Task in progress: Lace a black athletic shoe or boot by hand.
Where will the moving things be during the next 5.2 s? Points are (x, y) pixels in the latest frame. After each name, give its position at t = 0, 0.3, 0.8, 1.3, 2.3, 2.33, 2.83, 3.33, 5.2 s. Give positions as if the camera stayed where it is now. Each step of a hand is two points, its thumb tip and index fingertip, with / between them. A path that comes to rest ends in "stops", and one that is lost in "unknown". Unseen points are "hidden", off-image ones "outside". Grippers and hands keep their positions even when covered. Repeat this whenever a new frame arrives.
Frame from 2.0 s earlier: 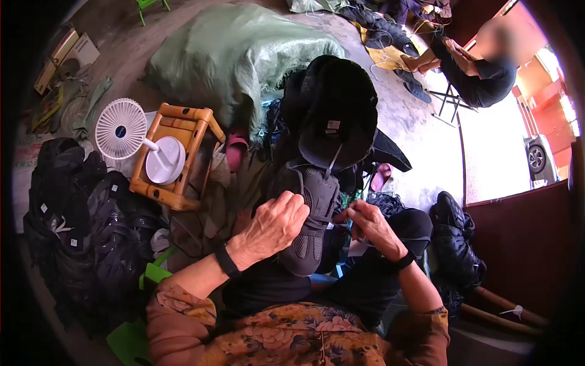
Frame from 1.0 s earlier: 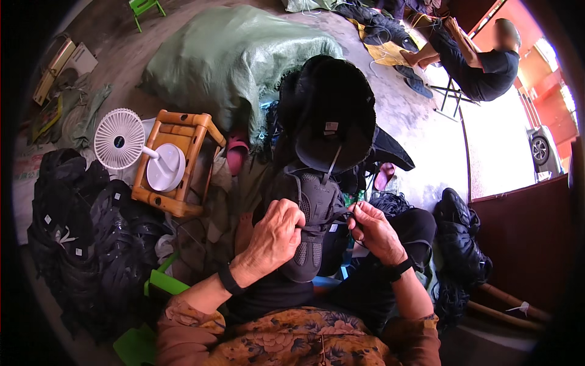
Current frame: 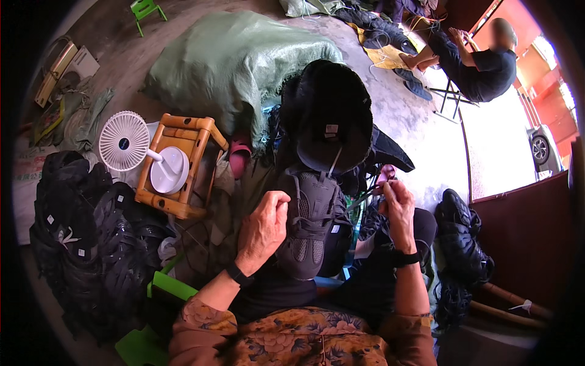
black shoelace: (327, 218) (322, 221) (310, 226) (315, 227) (325, 220) (325, 220) (327, 219) (340, 213) (317, 214)
left hand: (283, 206)/(283, 199) (289, 221)/(285, 210) (298, 231)/(293, 224) (291, 216)/(291, 208) (315, 230)/(313, 227) (316, 230)/(315, 224) (318, 231)/(326, 203) (319, 248)/(321, 202) (196, 128)/(209, 127)
right hand: (385, 184)/(380, 186) (361, 221)/(355, 222) (323, 222)/(327, 217) (345, 195)/(351, 193) (345, 212)/(345, 214) (344, 212)/(344, 214) (343, 214)/(340, 220) (373, 182)/(366, 187) (493, 236)/(492, 232)

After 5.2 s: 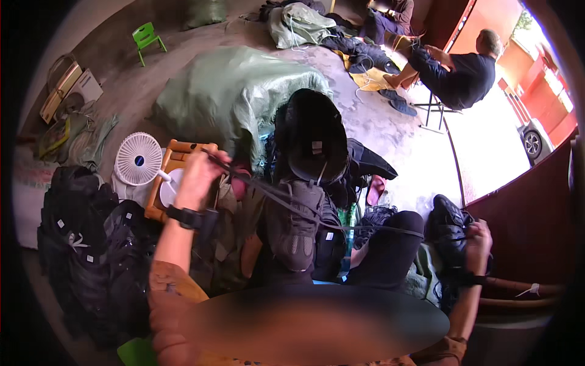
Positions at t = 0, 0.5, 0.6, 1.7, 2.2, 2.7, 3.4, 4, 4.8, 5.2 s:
black shoelace: (306, 217) (274, 230) (277, 234) (299, 230) (286, 229) (309, 220) (298, 231) (296, 231) (303, 225) (303, 229)
left hand: (204, 150)/(214, 150) (42, 188)/(47, 178) (35, 192)/(39, 184) (273, 222)/(272, 219) (233, 194)/(229, 194) (305, 205)/(300, 203) (282, 218)/(278, 217) (278, 224)/(277, 222) (289, 219)/(287, 218) (291, 231)/(289, 221)
right hand: (480, 223)/(478, 220) (317, 235)/(317, 237) (316, 243)/(315, 243) (321, 228)/(323, 227) (334, 220)/(338, 225) (336, 220)/(339, 225) (317, 229)/(321, 229) (317, 230)/(320, 230) (321, 228)/(317, 222) (317, 230)/(317, 230)

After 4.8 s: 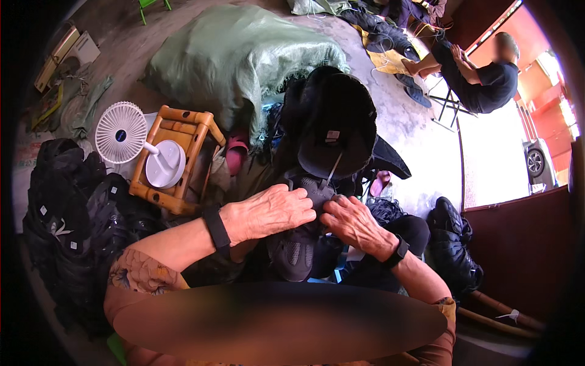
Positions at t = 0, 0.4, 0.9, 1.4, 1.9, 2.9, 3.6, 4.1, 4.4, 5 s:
black mesh shoe upper: (298, 229) (298, 229) (317, 226) (307, 229) (307, 228) (305, 228) (302, 235) (309, 229) (309, 229) (303, 233)
black shoelace: (311, 224) (310, 227) (365, 222) (330, 224) (331, 229) (311, 227) (322, 220) (365, 214) (369, 210) (354, 211)
left hand: (296, 218)/(295, 217) (296, 230)/(296, 219) (307, 229)/(310, 225) (308, 234)/(309, 231) (317, 230)/(312, 227) (291, 216)/(290, 207) (328, 215)/(327, 200) (303, 219)/(310, 212) (290, 215)/(310, 205) (301, 193)/(301, 188)
right hand: (329, 228)/(327, 221) (324, 229)/(324, 227) (520, 217)/(519, 219) (356, 216)/(352, 219) (365, 216)/(361, 220) (338, 236)/(329, 233) (342, 207)/(332, 209) (566, 233)/(566, 223) unknown

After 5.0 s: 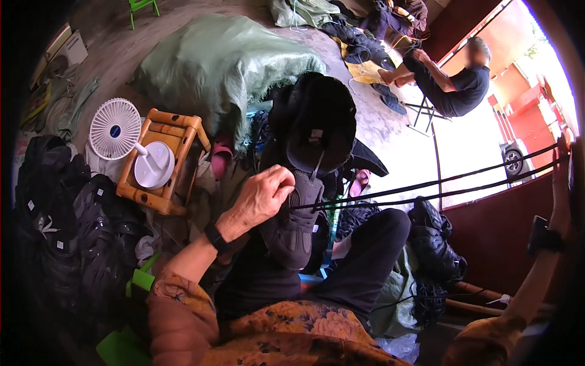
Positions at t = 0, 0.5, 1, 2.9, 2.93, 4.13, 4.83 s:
black shoelace: (337, 210) (311, 204) (291, 207) (301, 222) (301, 222) (301, 217) (316, 208)
left hand: (291, 186)/(290, 181) (300, 145)/(308, 132) (73, 130)/(77, 120) (280, 213)/(282, 212) (281, 214)/(282, 213) (281, 209)/(285, 207) (305, 222)/(308, 209)

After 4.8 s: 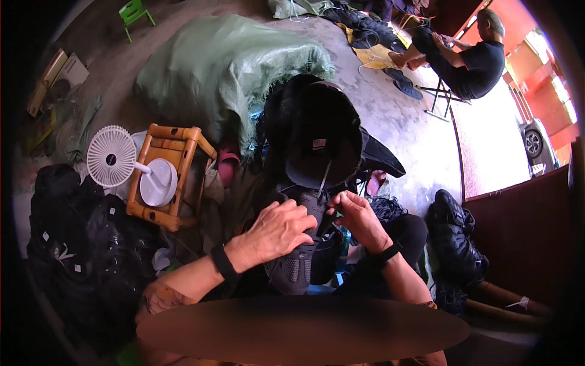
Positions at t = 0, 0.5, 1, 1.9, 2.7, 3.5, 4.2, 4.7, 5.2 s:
black shoelace: (318, 224) (318, 218) (365, 212) (301, 235) (337, 218) (355, 226) (302, 227) (300, 238) (295, 237)
left hand: (306, 240)/(309, 228) (319, 240)/(327, 234) (329, 237)/(344, 221) (283, 230)/(279, 225) (293, 230)/(291, 228) (332, 225)/(339, 213) (235, 122)/(257, 114) (307, 206)/(302, 188) (312, 209)/(301, 196)
right hand: (341, 193)/(333, 204) (328, 201)/(327, 203) (560, 217)/(558, 216) (331, 233)/(328, 234) (485, 186)/(480, 182) (570, 181)/(569, 163) (510, 208)/(504, 199) (317, 236)/(318, 234) (307, 230)/(310, 231)

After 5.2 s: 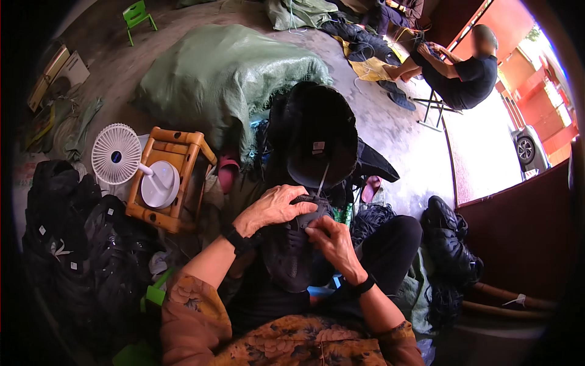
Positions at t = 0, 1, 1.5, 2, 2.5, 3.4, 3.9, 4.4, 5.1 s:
black shoelace: (298, 236) (306, 206) (281, 215) (271, 218) (294, 234) (284, 228) (266, 213) (299, 235) (298, 237)
left hand: (315, 208)/(304, 197) (303, 219)/(305, 210) (173, 120)/(179, 114) (154, 130)/(156, 122) (291, 223)/(288, 216) (191, 144)/(193, 144) (34, 152)/(38, 137) (294, 220)/(295, 216) (292, 220)/(297, 220)
right hand: (310, 229)/(312, 230) (368, 142)/(328, 182) (323, 212)/(316, 200) (315, 227)/(315, 214) (312, 232)/(311, 226) (323, 209)/(321, 201) (318, 204)/(317, 190) (315, 203)/(311, 192) (313, 205)/(310, 195)

